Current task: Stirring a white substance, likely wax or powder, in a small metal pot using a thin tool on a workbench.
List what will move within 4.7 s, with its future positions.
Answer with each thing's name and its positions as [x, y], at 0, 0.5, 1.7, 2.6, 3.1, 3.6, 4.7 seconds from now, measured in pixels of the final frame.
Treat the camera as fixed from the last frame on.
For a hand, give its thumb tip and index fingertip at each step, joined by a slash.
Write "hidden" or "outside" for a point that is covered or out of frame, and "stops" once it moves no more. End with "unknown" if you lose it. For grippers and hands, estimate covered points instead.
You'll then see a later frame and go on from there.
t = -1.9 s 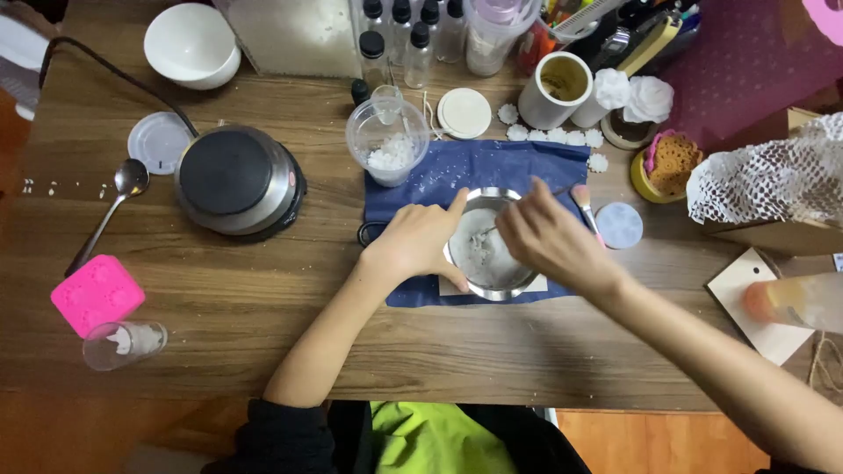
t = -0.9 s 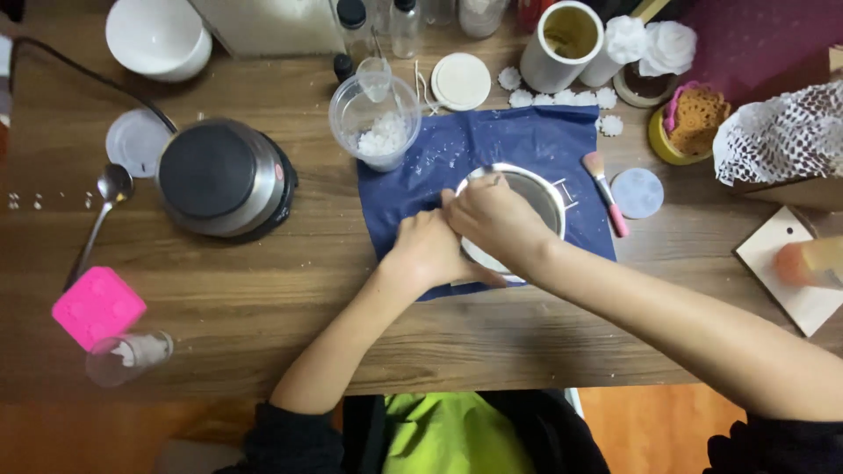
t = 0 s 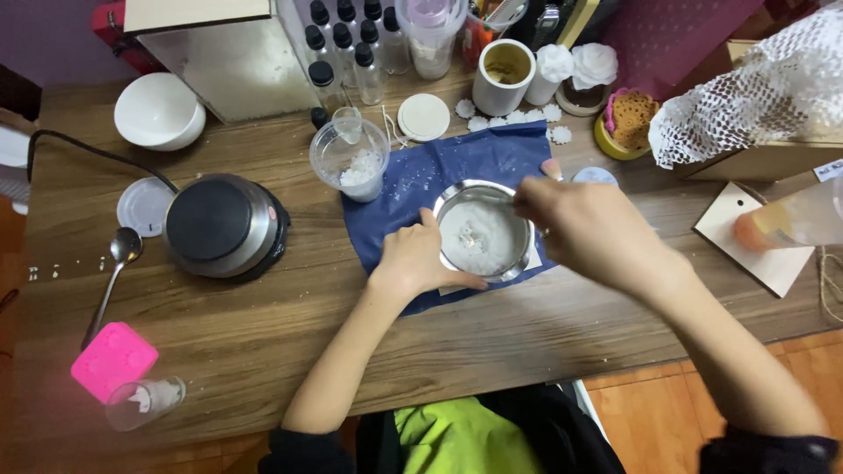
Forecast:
left hand: [491, 285]/[424, 219] [504, 186]/[499, 136] [502, 141]/[518, 149] [503, 138]/[522, 143] [485, 125]/[509, 139] [470, 128]/[491, 124] [455, 134]/[470, 120]
right hand: [547, 211]/[540, 214] [523, 163]/[511, 203] [494, 194]/[483, 219] [485, 157]/[474, 195] [483, 153]/[480, 191] [506, 99]/[497, 153] [531, 126]/[521, 198]

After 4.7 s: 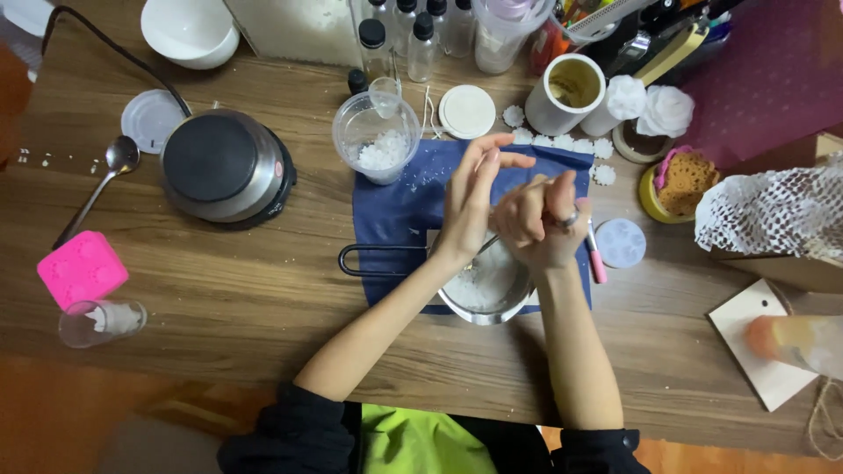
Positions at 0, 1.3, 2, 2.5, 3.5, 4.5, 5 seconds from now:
thin metal stirring tool: [485, 246] hidden hidden hidden hidden [622, 248] [548, 230]
left hand: [492, 151]/[513, 139] [536, 157]/[565, 200] [532, 150]/[560, 154] [516, 160]/[547, 154] [497, 266]/[477, 270] [516, 217]/[492, 224] [548, 194]/[518, 211]
right hand: [577, 171]/[540, 241] [524, 199]/[496, 233] [567, 155]/[524, 207] [620, 158]/[558, 195] [577, 217]/[536, 280] [673, 287]/[680, 268] [577, 254]/[567, 247]

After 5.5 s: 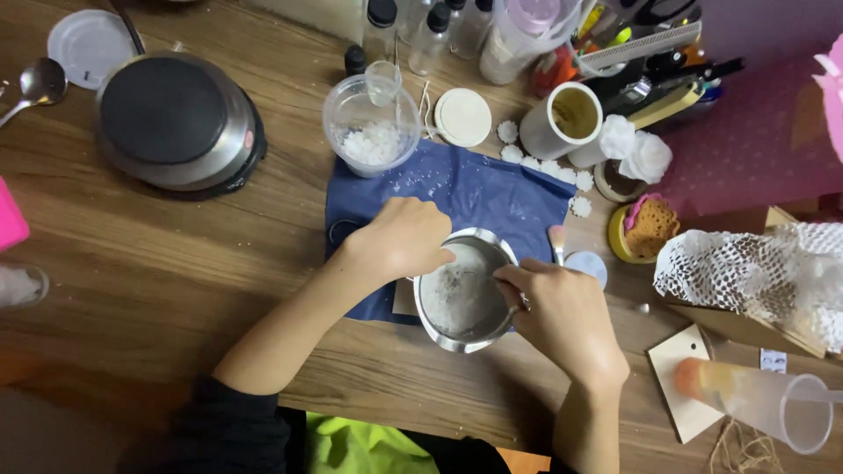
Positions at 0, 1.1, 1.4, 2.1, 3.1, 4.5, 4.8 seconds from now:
thin metal stirring tool: [507, 280] [519, 288] [521, 289] [522, 276] [519, 285] [518, 292] [528, 291]
left hand: [450, 257]/[431, 243] [444, 236]/[455, 211] [452, 241]/[466, 200] [445, 220]/[455, 215] [436, 224]/[448, 215] stops
right hand: [507, 292]/[506, 290] [490, 275]/[494, 282] [496, 282]/[496, 286] [498, 271]/[490, 274] [485, 281]/[481, 281] [490, 281]/[481, 276] [489, 277]/[494, 278]

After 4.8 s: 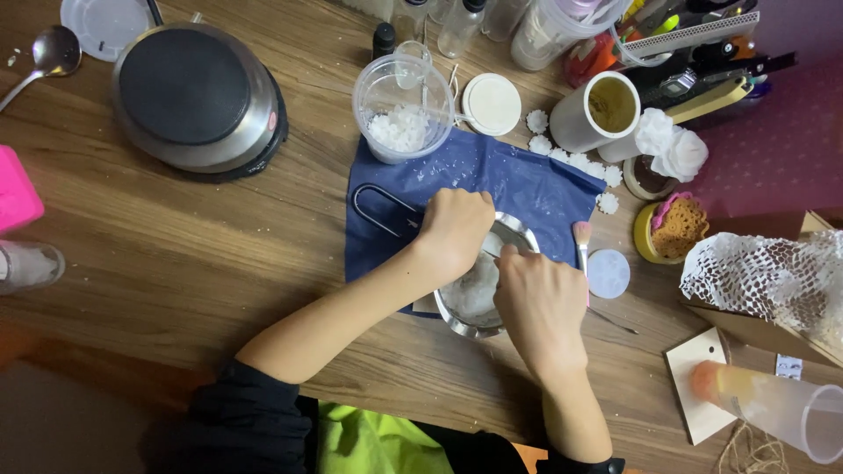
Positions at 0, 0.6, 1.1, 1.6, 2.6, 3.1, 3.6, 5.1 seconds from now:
small metal pot with black handle: [485, 274] [484, 276] [487, 275] [488, 274] [468, 278] [493, 279] stops
thin metal stirring tool: [553, 290] [546, 292] [540, 296] [547, 277] [581, 269] [624, 305] [587, 301] [570, 313]
left hand: [459, 220]/[473, 212] [454, 221]/[465, 215] [458, 221]/[469, 211] [462, 229]/[473, 207] [442, 218]/[458, 205] [521, 288]/[509, 270] [487, 270]/[455, 272] [486, 241]/[515, 232]
right hand: [512, 273]/[518, 275] [505, 279]/[510, 281] [511, 279]/[503, 272] [513, 273]/[507, 277] [523, 281]/[519, 273] [556, 289]/[558, 285] [538, 303]/[533, 305] [543, 313]/[532, 305]

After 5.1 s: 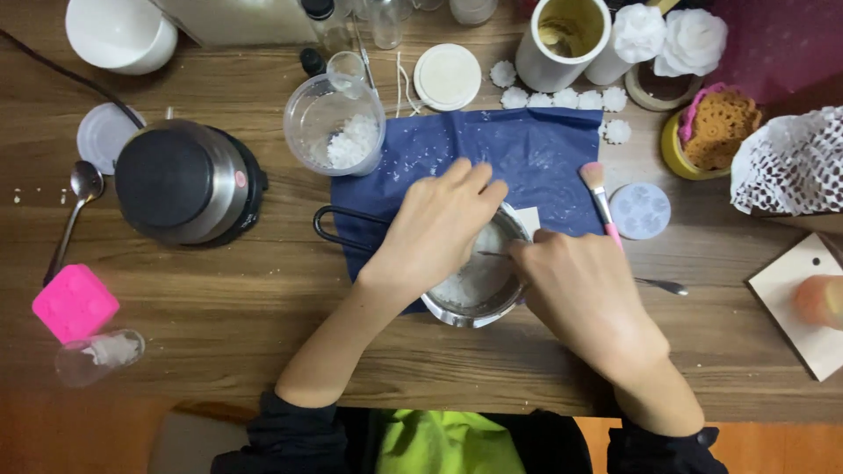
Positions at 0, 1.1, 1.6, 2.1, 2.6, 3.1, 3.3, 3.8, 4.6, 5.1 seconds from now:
small metal pot with black handle: [474, 265] [480, 254] [477, 253] [478, 249] [456, 243] stops
thin metal stirring tool: [580, 270] [558, 271] [553, 237] [589, 231] [621, 227] hidden hidden hidden hidden hidden
left hand: [466, 220]/[489, 203] [447, 227]/[465, 189] [438, 250]/[434, 202] [441, 239]/[440, 195] [561, 244]/[597, 202] [591, 260]/[602, 245] [583, 246]/[592, 246] [533, 204]/[541, 199] [521, 234]/[490, 233] [513, 262]/[476, 267]
right hand: [548, 278]/[536, 273] [545, 280]/[529, 269] [535, 252]/[516, 241] [557, 242]/[548, 236] [550, 219]/[534, 215] [516, 258]/[496, 247] [513, 279]/[491, 265] [513, 267]/[540, 228] [531, 258]/[548, 260] [516, 275]/[531, 278]

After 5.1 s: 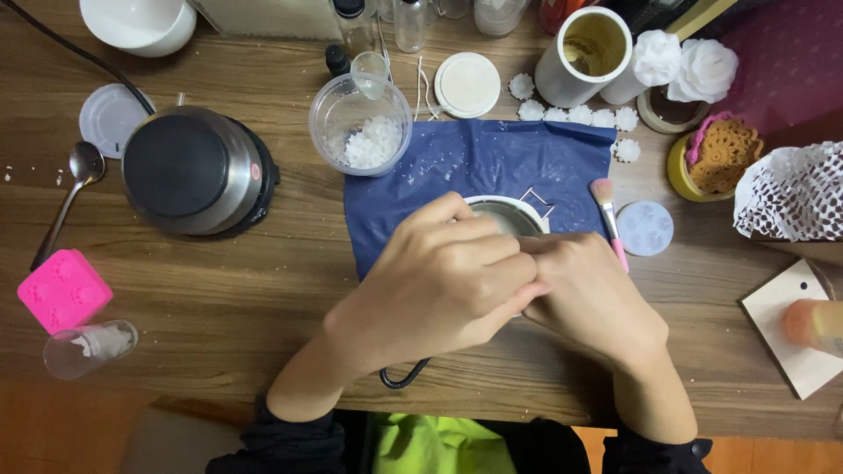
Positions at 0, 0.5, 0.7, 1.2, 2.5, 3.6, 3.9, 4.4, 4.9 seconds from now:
left hand: [546, 277]/[510, 280] [539, 279]/[495, 287] [536, 253]/[495, 268] [520, 196]/[488, 211] [565, 256]/[516, 280] [576, 265]/[518, 276] [569, 263]/[520, 271] [562, 236]/[509, 253] [544, 166]/[535, 193]
right hand: [531, 288]/[548, 292] [523, 285]/[541, 292] [538, 278]/[548, 278] [506, 234]/[537, 246] [557, 278]/[570, 283] [556, 279]/[578, 284] [556, 279]/[574, 281] [544, 269]/[568, 259] [524, 245]/[542, 237]

